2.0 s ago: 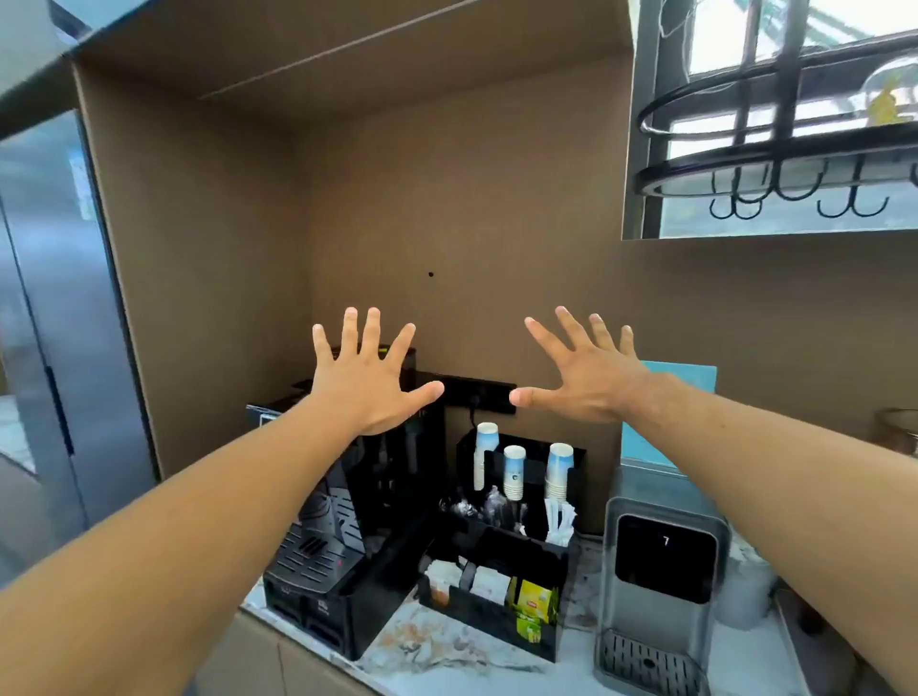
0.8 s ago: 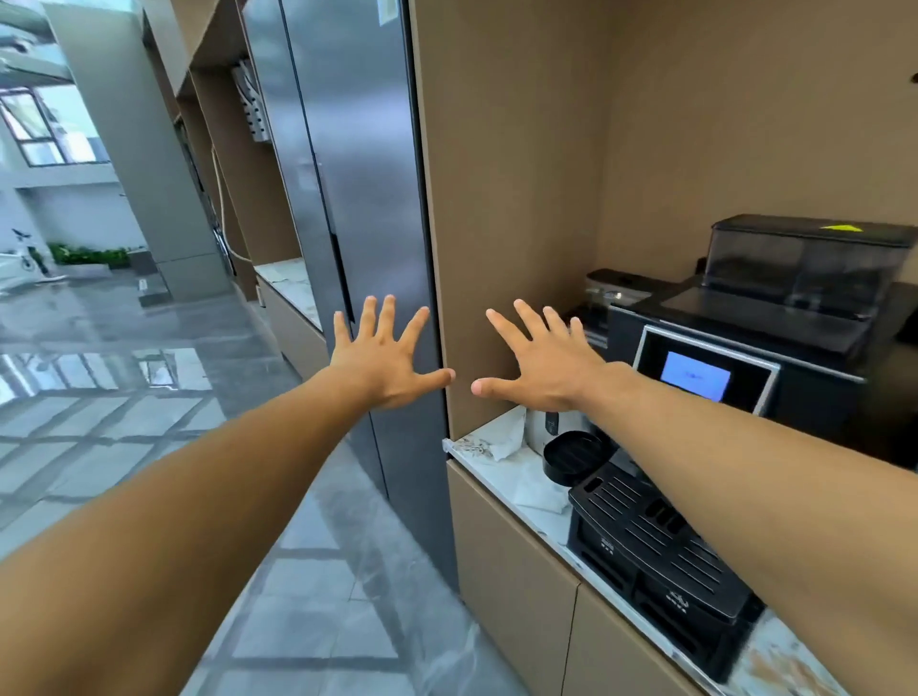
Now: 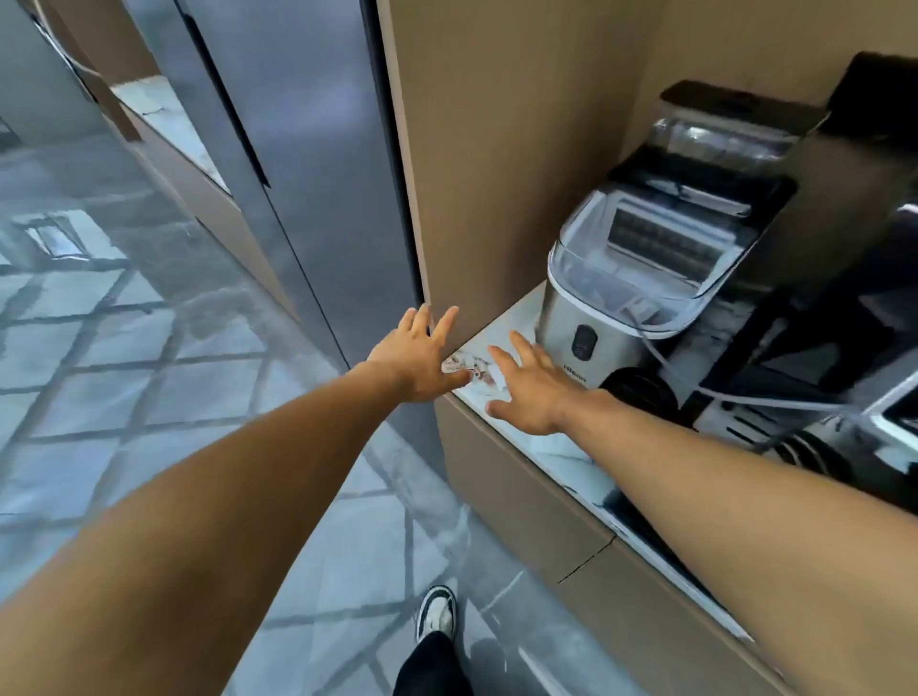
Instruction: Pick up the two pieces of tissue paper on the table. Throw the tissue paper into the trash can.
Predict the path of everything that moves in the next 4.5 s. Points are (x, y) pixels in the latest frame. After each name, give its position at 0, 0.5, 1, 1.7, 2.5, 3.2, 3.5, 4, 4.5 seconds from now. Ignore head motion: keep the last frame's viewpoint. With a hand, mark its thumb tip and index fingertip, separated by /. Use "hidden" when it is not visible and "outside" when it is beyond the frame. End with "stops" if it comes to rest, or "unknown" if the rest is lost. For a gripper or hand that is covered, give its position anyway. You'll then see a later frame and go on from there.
crumpled white tissue: (506, 358) (506, 358) (529, 376) (510, 394) (662, 668) outside outside outside outside
crumpled white tissue: (556, 446) (549, 430) (542, 414) (541, 435) outside outside outside outside outside
left hand: (472, 371)/(450, 305) (493, 358)/(510, 333) (516, 371)/(535, 362) (495, 384)/(514, 387) (679, 657)/(696, 663) outside outside outside outside
right hand: (490, 401)/(494, 343) (534, 422)/(544, 402) (562, 439)/(570, 420) (563, 466)/(556, 454) outside outside outside outside outside

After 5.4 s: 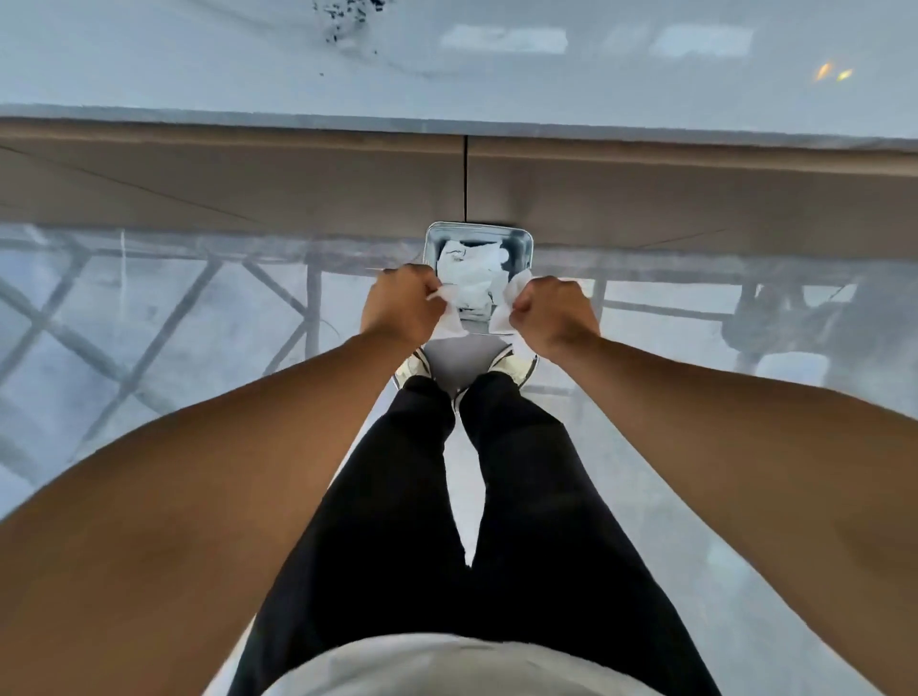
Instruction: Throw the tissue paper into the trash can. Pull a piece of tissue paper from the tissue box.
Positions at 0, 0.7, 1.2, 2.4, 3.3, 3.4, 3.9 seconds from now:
crumpled white tissue: (448, 313) (465, 299) (470, 288) hidden hidden hidden hidden
crumpled white tissue: (506, 304) (492, 306) (483, 292) hidden hidden hidden hidden
left hand: (434, 302)/(440, 301) (452, 290)/(458, 284) (449, 289)/(454, 284) (428, 325)/(412, 251) (419, 277)/(398, 131) (459, 259)/(449, 105) outside
right hand: (527, 312)/(522, 317) (502, 285)/(501, 287) (491, 289)/(495, 286) (439, 332)/(481, 247) (467, 274)/(569, 150) (500, 256)/(613, 132) outside

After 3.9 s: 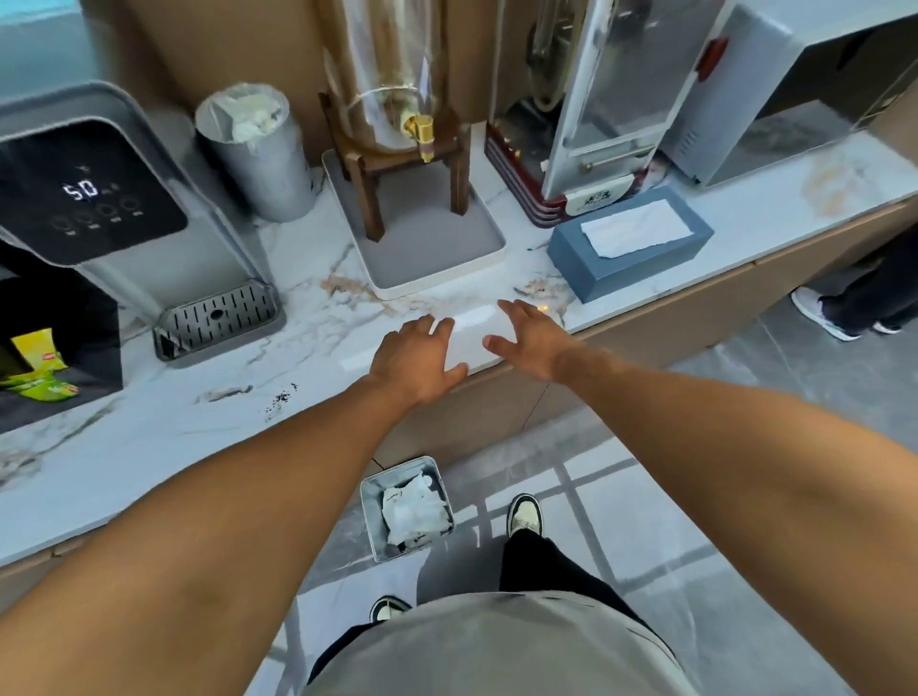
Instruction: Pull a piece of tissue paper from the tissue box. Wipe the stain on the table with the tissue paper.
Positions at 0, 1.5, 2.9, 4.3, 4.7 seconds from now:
flat white tissue sheet: (635, 228) (621, 235) (270, 358) (256, 367) (281, 389)
left hand: (471, 359)/(452, 315) (578, 261)/(582, 262) (213, 406)/(227, 400) (212, 400)/(198, 376) (210, 399)/(199, 376)
right hand: (490, 333)/(506, 295) (659, 235)/(652, 233) (315, 345)/(317, 347) (268, 358)/(263, 357) (296, 383)/(288, 384)

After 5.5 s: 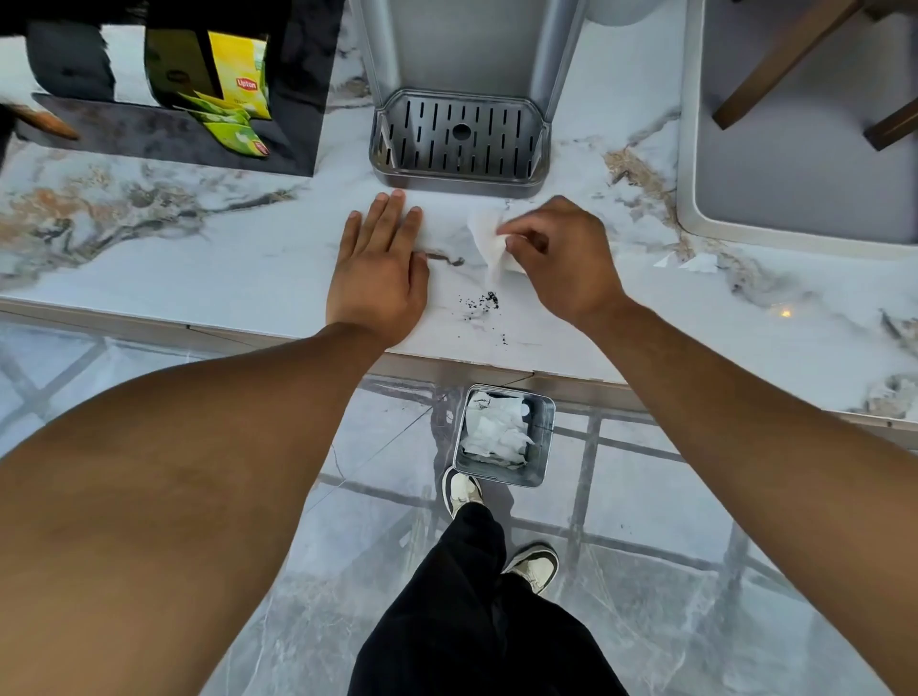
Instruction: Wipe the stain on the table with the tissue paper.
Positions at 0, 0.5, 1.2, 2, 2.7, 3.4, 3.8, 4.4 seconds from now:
flat white tissue sheet: (488, 241) (489, 336) (442, 218) (577, 291) (522, 296) (633, 220) (463, 357) (513, 423)
right hand: (513, 240)/(501, 234) (519, 331)/(505, 326) (468, 222)/(457, 218) (592, 293)/(579, 282) (555, 323)/(531, 303) (653, 253)/(642, 227) (498, 349)/(474, 343) (545, 420)/(534, 412)

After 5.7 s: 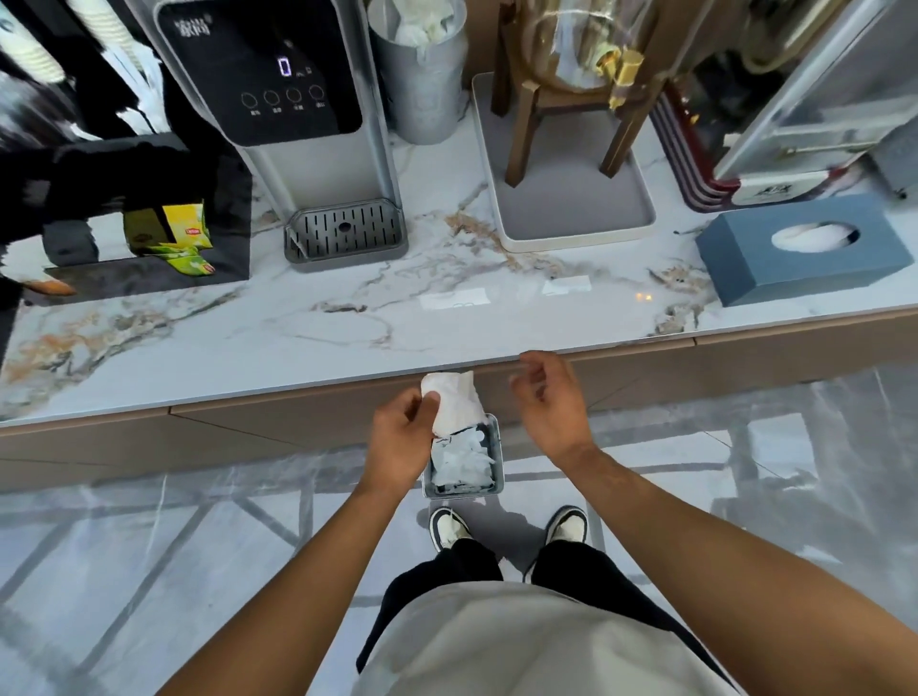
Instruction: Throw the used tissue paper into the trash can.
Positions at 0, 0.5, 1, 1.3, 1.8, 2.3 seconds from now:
flat white tissue sheet: (452, 402) (475, 433) (464, 431) (461, 447) (465, 469) (461, 440)
left hand: (434, 397)/(430, 425) (429, 430)/(438, 434) (414, 434)/(413, 443) (419, 444)/(420, 445) (428, 471)/(430, 480) (427, 445)/(427, 454)
right hand: (517, 378)/(517, 362) (507, 411)/(491, 415) (511, 425)/(514, 429) (502, 445)/(504, 449) (496, 461)/(497, 464) (493, 435)/(494, 445)

